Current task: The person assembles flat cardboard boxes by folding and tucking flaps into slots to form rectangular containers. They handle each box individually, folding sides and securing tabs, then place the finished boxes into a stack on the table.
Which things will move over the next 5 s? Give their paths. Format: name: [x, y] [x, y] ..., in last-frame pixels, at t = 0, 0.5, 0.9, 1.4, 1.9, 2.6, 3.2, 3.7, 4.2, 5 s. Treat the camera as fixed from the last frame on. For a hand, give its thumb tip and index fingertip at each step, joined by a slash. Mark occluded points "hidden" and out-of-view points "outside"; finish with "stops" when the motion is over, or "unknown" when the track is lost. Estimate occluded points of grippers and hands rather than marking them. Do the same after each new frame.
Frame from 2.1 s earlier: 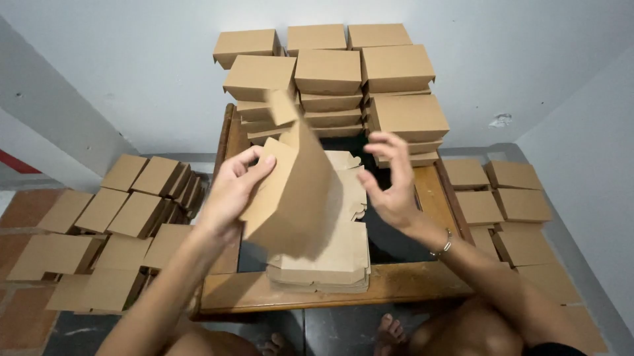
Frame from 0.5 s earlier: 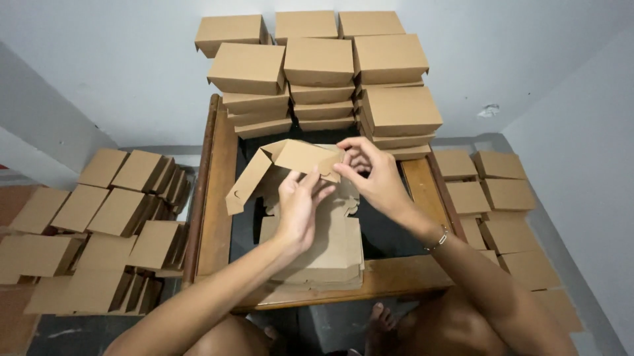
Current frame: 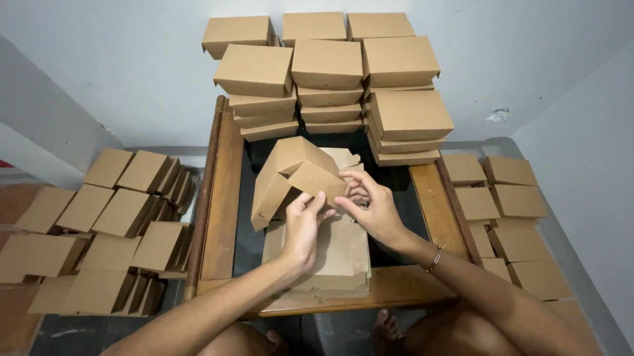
brown cardboard clamshell box: [293, 174] [294, 175] [295, 174] [296, 174] [297, 174] [292, 182] [293, 184] [297, 192] stops
left hand: [323, 192]/[328, 190] [329, 194]/[328, 190] [329, 195]/[330, 189] [331, 195]/[332, 189] [332, 194]/[332, 190] [329, 186]/[329, 187] [334, 174]/[330, 189] [339, 180]/[344, 190] [339, 184]/[345, 198] [346, 185]/[349, 194]
right hand: [336, 199]/[341, 174] [341, 192]/[341, 177] [340, 192]/[350, 180] [343, 189]/[356, 181] [345, 187]/[358, 180] [352, 178]/[355, 180] [340, 200]/[350, 195] [351, 182]/[359, 205] [351, 186]/[358, 210] [348, 194]/[362, 208]

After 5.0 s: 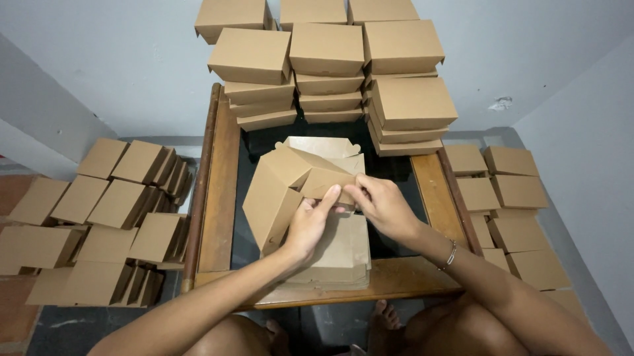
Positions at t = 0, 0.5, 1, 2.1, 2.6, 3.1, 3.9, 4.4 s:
brown cardboard clamshell box: [293, 188] [295, 189] [296, 189] [334, 200] [315, 197] [336, 217] stops
left hand: [345, 178]/[348, 186] [344, 181]/[349, 187] [343, 182]/[347, 187] [312, 209]/[331, 189] [292, 142]/[319, 153] [341, 184]/[343, 167] stops
right hand: [347, 187]/[361, 201] [352, 183]/[362, 200] [346, 190]/[365, 201] [361, 165]/[355, 151] [340, 188]/[333, 167] [356, 173]/[343, 158] [355, 175]/[338, 156] [352, 180]/[341, 153]

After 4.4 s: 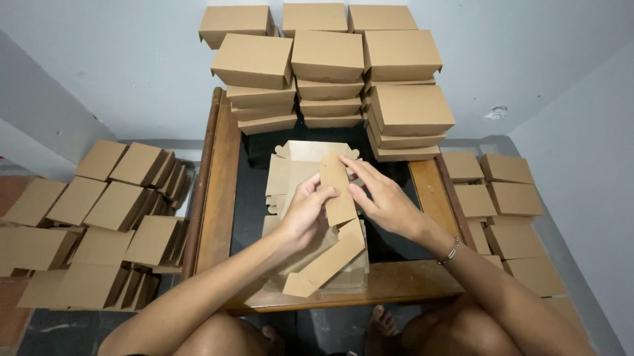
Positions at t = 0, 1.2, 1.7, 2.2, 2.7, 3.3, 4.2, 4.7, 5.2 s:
brown cardboard clamshell box: [338, 222] [332, 225] [333, 223] [335, 227] [302, 181] [309, 196] [323, 200] stops
left hand: [340, 190]/[342, 170] [331, 181]/[339, 178] [334, 180]/[343, 178] [336, 177]/[344, 180] [348, 197]/[354, 192] [340, 192]/[342, 202] [341, 192]/[342, 188] [342, 193]/[342, 190] [345, 192]/[340, 182]
right hand: [351, 185]/[341, 159] [347, 185]/[336, 168] [346, 186]/[339, 166] [344, 190]/[342, 173] [351, 180]/[356, 191] [348, 185]/[353, 185] [348, 183]/[358, 184] [350, 181]/[360, 181] [350, 180]/[359, 154]

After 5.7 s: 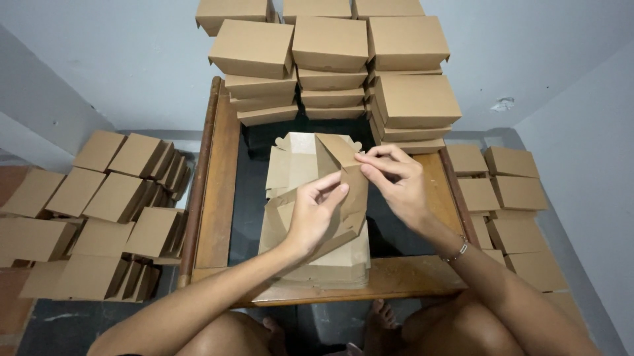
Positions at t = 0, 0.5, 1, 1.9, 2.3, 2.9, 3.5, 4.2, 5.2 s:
brown cardboard clamshell box: [332, 201] [328, 197] [328, 191] [329, 209] [319, 194] [317, 175] [317, 177] [321, 171] [321, 168]
left hand: [354, 183]/[354, 165] [361, 192]/[368, 190] [359, 202]/[352, 215] [346, 169]/[332, 193] [306, 157]/[320, 168] [338, 168]/[336, 183] [344, 184]/[329, 171] [344, 179]/[337, 167] [346, 190]/[338, 180]
right hand: [362, 165]/[357, 153] [346, 184]/[346, 173] [350, 184]/[348, 173] [331, 209]/[334, 159] [336, 211]/[337, 164] [353, 185]/[352, 153] [350, 188]/[354, 158] [352, 183]/[354, 168] [350, 185]/[367, 177]

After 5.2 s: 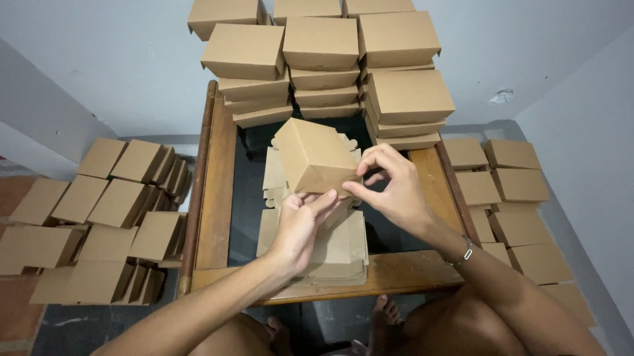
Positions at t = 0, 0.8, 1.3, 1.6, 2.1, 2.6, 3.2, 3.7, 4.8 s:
brown cardboard clamshell box: [315, 168] [316, 172] [321, 152] [325, 161] [320, 172] [318, 180] [308, 162] [309, 179] [307, 189]
left hand: [340, 189]/[333, 180] [342, 189]/[338, 181] [333, 194]/[333, 180] [327, 202]/[333, 196] [333, 194]/[339, 180] [327, 182]/[332, 176] [344, 194]/[346, 193] [328, 212]/[333, 209] [333, 193]/[336, 178]
right hand: [345, 184]/[361, 175] [347, 181]/[363, 174] [354, 185]/[366, 178] [347, 195]/[363, 205] [352, 188]/[366, 196] [349, 185]/[351, 173] [343, 200]/[360, 196] [367, 166]/[358, 149] [332, 203]/[330, 168]

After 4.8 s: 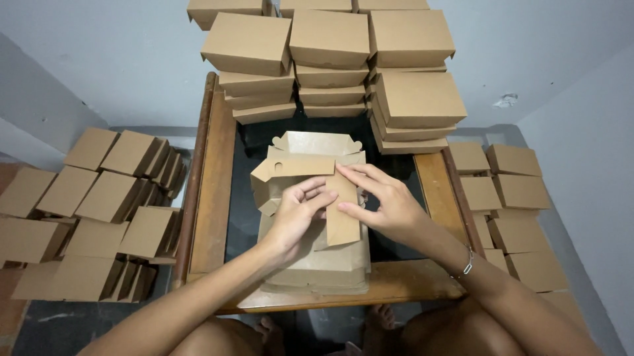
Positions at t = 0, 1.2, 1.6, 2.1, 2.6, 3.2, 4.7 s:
brown cardboard clamshell box: [312, 188] [315, 191] [310, 197] [298, 194] [286, 181] [291, 187] [320, 187]
left hand: [339, 192]/[341, 177] [337, 200]/[344, 189] [341, 195]/[344, 190] [335, 199]/[325, 173] [330, 198]/[325, 173] [334, 207]/[338, 183] [356, 192]/[350, 186]
right hand: [338, 203]/[337, 166] [343, 198]/[341, 164] [342, 205]/[331, 174] [344, 197]/[344, 168] [349, 182]/[352, 186] [349, 181]/[355, 181] [359, 178]/[368, 180]

